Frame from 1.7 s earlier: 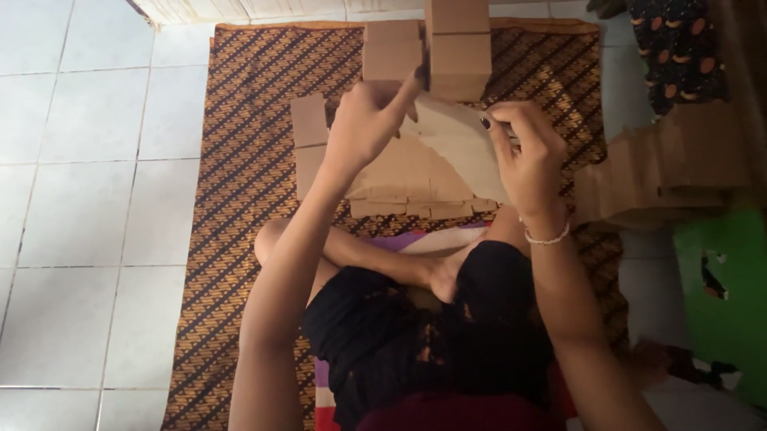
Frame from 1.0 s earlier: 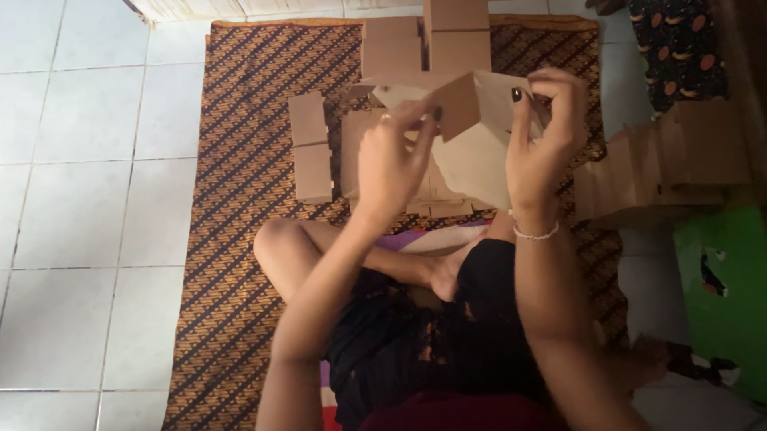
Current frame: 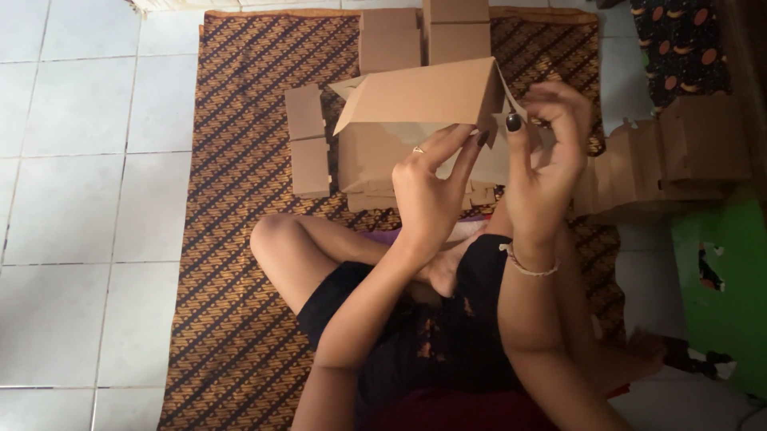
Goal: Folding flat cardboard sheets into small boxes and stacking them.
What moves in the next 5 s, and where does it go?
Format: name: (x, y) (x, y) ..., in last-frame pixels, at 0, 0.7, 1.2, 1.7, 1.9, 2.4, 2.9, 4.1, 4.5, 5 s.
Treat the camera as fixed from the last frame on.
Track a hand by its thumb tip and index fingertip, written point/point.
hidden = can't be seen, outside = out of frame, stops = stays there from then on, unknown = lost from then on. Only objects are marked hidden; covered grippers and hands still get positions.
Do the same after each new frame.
brown die-cut cardboard box blank: (434, 108) (427, 112) (423, 113) (426, 111) (425, 111) (422, 112) (417, 90) (440, 164) (439, 173) (456, 172)
left hand: (476, 146)/(473, 127) (472, 149)/(472, 134) (473, 143)/(476, 129) (462, 144)/(458, 121) (459, 145)/(457, 121) (465, 143)/(460, 117) (437, 130)/(428, 116) (393, 129)/(400, 130) (431, 151)/(431, 147) (453, 159)/(467, 156)
right hand: (506, 117)/(516, 112) (501, 121)/(506, 111) (491, 119)/(493, 124) (497, 119)/(498, 126) (493, 120)/(497, 127) (478, 126)/(478, 132) (460, 158)/(449, 132) (465, 196)/(454, 131) (434, 142)/(433, 119) (448, 123)/(449, 117)

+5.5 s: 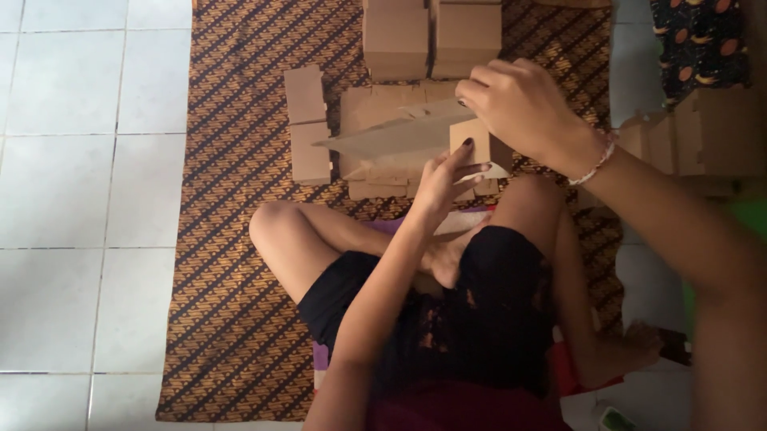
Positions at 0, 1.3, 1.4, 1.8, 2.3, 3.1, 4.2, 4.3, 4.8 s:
brown die-cut cardboard box blank: (443, 138) (431, 141) (430, 141) (427, 137) (422, 138) (427, 142) (419, 138) (421, 138) (432, 141)
left hand: (467, 146)/(471, 156) (457, 135)/(471, 121) (453, 133)/(471, 125) (457, 150)/(448, 151) (465, 146)/(459, 149) (466, 151)/(473, 139) (461, 139)/(473, 135) (472, 142)/(483, 146) (483, 152)/(478, 161)
right hand: (467, 90)/(466, 92) (492, 117)/(487, 116) (493, 118)/(488, 115) (492, 119)/(486, 116) (492, 118)/(483, 112) (491, 124)/(480, 116) (497, 140)/(498, 137) (499, 144)/(499, 141) (464, 139)/(447, 134)

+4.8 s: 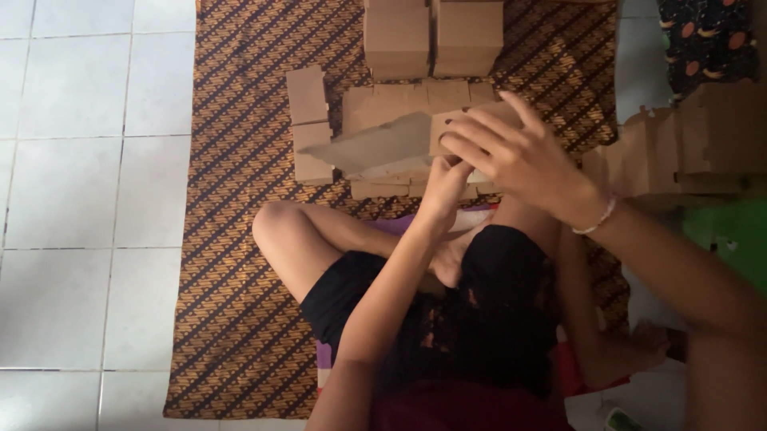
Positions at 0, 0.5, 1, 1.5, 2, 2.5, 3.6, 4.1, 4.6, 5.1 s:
brown die-cut cardboard box blank: (431, 141) (435, 148) (453, 140) (453, 139) (443, 123) (448, 116) (442, 125) stops
left hand: (483, 152)/(479, 161) (491, 179)/(480, 142) (397, 105)/(437, 137) (410, 119)/(437, 121) (431, 119)/(435, 110) (452, 116)/(451, 104) (448, 128)/(450, 113) (449, 118)/(460, 108) (448, 127)/(459, 114) (449, 123)/(449, 110)
right hand: (463, 139)/(445, 135) (473, 152)/(471, 139) (502, 125)/(495, 119) (508, 123)/(505, 117) (511, 72)/(509, 75) (483, 56)/(481, 57) (477, 81)/(477, 75) (478, 84)/(477, 80) (467, 95)/(467, 94) (464, 95)/(469, 100)

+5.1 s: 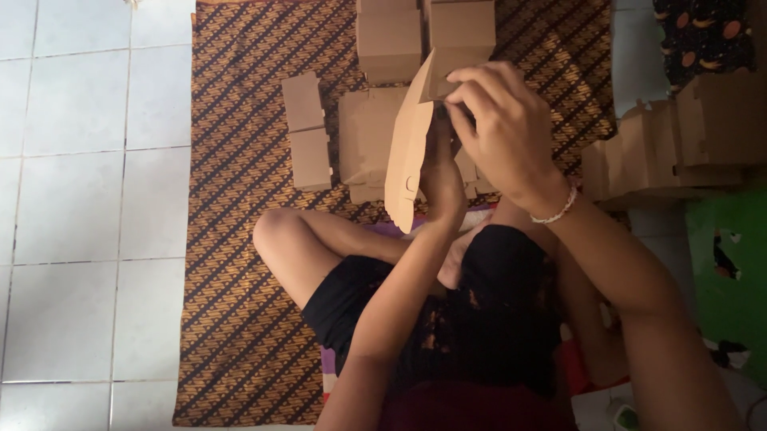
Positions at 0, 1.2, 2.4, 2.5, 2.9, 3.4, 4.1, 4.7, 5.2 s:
brown die-cut cardboard box blank: (429, 126) (412, 104) (410, 99) (410, 99) (421, 81) (425, 99) (426, 103) (420, 113) (432, 129)
left hand: (440, 123)/(441, 111) (415, 115)/(420, 98) (321, 119)/(337, 106) (320, 118)/(338, 103) (370, 120)/(393, 86) (425, 107)/(435, 108) (410, 107)/(416, 113) (415, 108)/(418, 101) (430, 125)/(419, 99)
right hand: (453, 96)/(457, 100) (430, 123)/(426, 112) (451, 87)/(470, 45) (456, 80)/(468, 45) (467, 55)/(480, 29) (472, 68)/(479, 39) (475, 86)/(469, 96) (447, 106)/(445, 77) (448, 87)/(440, 84)

